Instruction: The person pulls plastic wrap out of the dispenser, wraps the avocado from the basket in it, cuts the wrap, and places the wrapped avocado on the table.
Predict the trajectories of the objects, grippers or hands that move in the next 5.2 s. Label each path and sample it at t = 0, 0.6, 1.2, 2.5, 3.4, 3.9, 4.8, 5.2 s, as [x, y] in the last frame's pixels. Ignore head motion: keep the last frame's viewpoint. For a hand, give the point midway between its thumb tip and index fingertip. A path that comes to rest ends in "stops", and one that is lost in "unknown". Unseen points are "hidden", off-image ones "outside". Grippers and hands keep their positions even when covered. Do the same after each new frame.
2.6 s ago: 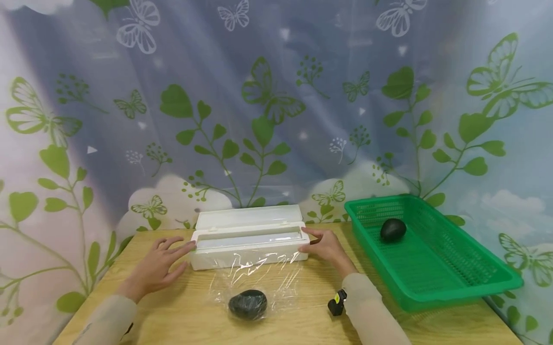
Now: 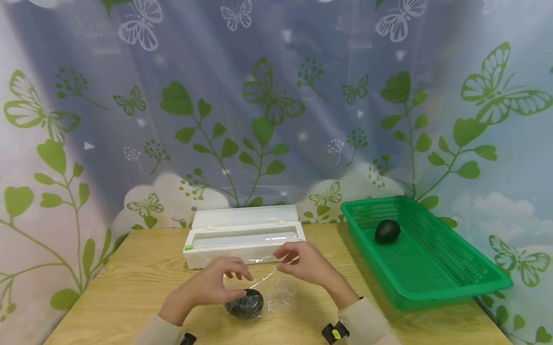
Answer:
dark avocado: [245, 305] [245, 299] [244, 298] [250, 294] [255, 295] [257, 290] stops
clear plastic wrap sheet: [262, 289] [263, 295] [245, 300] [250, 295] [256, 295] [257, 291] stops
right hand: [276, 258] [269, 270] [257, 285] [257, 285] [262, 284] [262, 274] [262, 279] [261, 273]

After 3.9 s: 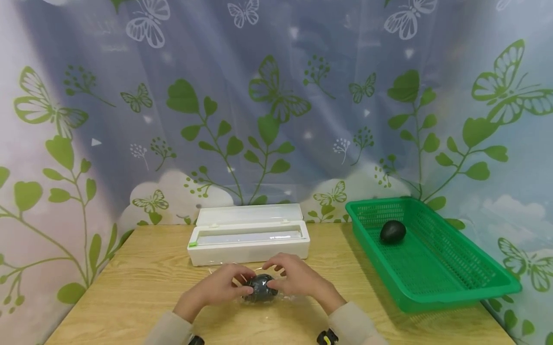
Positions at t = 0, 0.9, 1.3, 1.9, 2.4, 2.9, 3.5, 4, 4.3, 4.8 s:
clear plastic wrap sheet: [260, 289] [261, 291] [262, 287] [261, 286] [262, 287] [261, 289] [260, 289] [263, 292] [268, 296] [265, 301]
left hand: [258, 278] [259, 276] [258, 277] [257, 274] [257, 272] [259, 281] [258, 275] [258, 268] [257, 262] [260, 273]
right hand: [266, 272] [266, 278] [265, 272] [263, 276] [264, 276] [264, 277] [264, 279] [267, 281] [266, 280] [270, 286]

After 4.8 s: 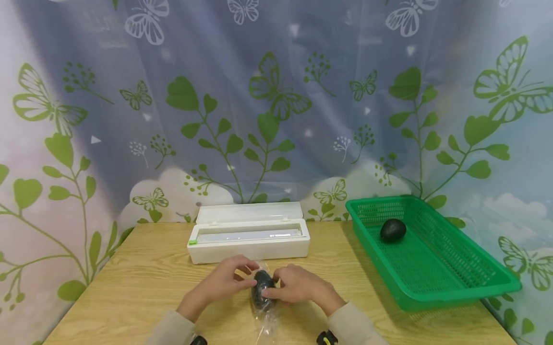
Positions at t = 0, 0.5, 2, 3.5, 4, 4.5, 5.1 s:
dark avocado: [264, 290] [269, 293] [260, 265] [262, 298] stops
clear plastic wrap sheet: [264, 299] [269, 301] [260, 264] [262, 300] stops
left hand: [260, 271] [265, 274] [261, 258] [263, 266] [265, 265] [265, 265] [263, 274]
right hand: [269, 284] [269, 269] [266, 256] [269, 285] [268, 262] [266, 261] [266, 276]

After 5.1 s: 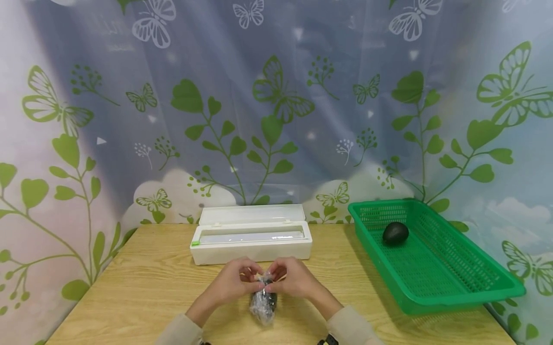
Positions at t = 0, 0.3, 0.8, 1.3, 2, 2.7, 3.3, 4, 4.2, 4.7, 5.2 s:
dark avocado: [263, 301] [264, 301] [264, 303] [264, 308] [265, 299] [265, 290] [242, 275] [202, 271] [183, 275] [151, 273] [136, 278]
clear plastic wrap sheet: [263, 302] [264, 303] [265, 305] [264, 309] [264, 300] [264, 291] [240, 275] [200, 271] [181, 275] [149, 273] [135, 278]
left hand: [266, 276] [265, 277] [263, 274] [265, 282] [266, 280] [265, 270] [244, 256] [202, 252] [185, 253] [156, 251] [148, 257]
right hand: [268, 278] [268, 282] [270, 277] [266, 285] [266, 279] [267, 272] [268, 262] [271, 266] [274, 265] [277, 265] [280, 265]

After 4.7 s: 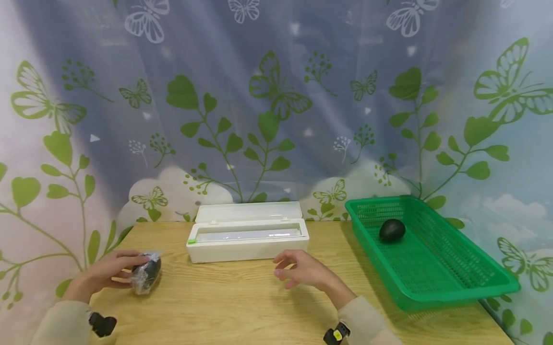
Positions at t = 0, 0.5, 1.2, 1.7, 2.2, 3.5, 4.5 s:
dark avocado: [147, 272] [133, 276] [137, 279] [155, 284] stops
clear plastic wrap sheet: [145, 272] [131, 276] [136, 280] [154, 285] stops
left hand: [152, 250] [144, 256] [143, 257] [152, 256] [158, 251] [220, 227] [219, 231]
right hand: [274, 263] [277, 263] [278, 263] [279, 262] [281, 261] [283, 230] [288, 221]

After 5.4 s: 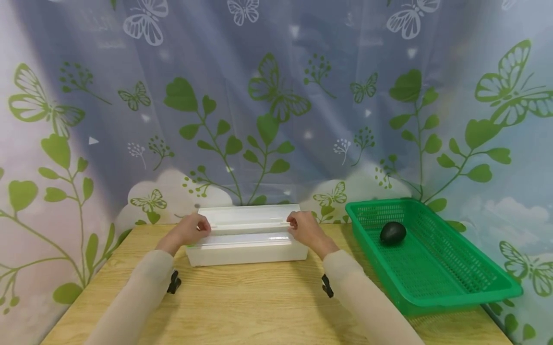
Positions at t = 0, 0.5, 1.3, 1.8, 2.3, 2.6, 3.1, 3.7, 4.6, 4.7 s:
clear plastic wrap sheet: [249, 231] [249, 229] [248, 225] [247, 223] [247, 219] [247, 217] [246, 213] [245, 207] [244, 196] [243, 195]
left hand: [213, 230] [212, 224] [209, 217] [208, 211] [206, 204] [204, 200] [202, 193] [198, 184] [193, 165] [192, 163]
right hand: [287, 223] [289, 221] [290, 213] [291, 207] [293, 201] [293, 196] [293, 188] [293, 179] [293, 162] [293, 160]

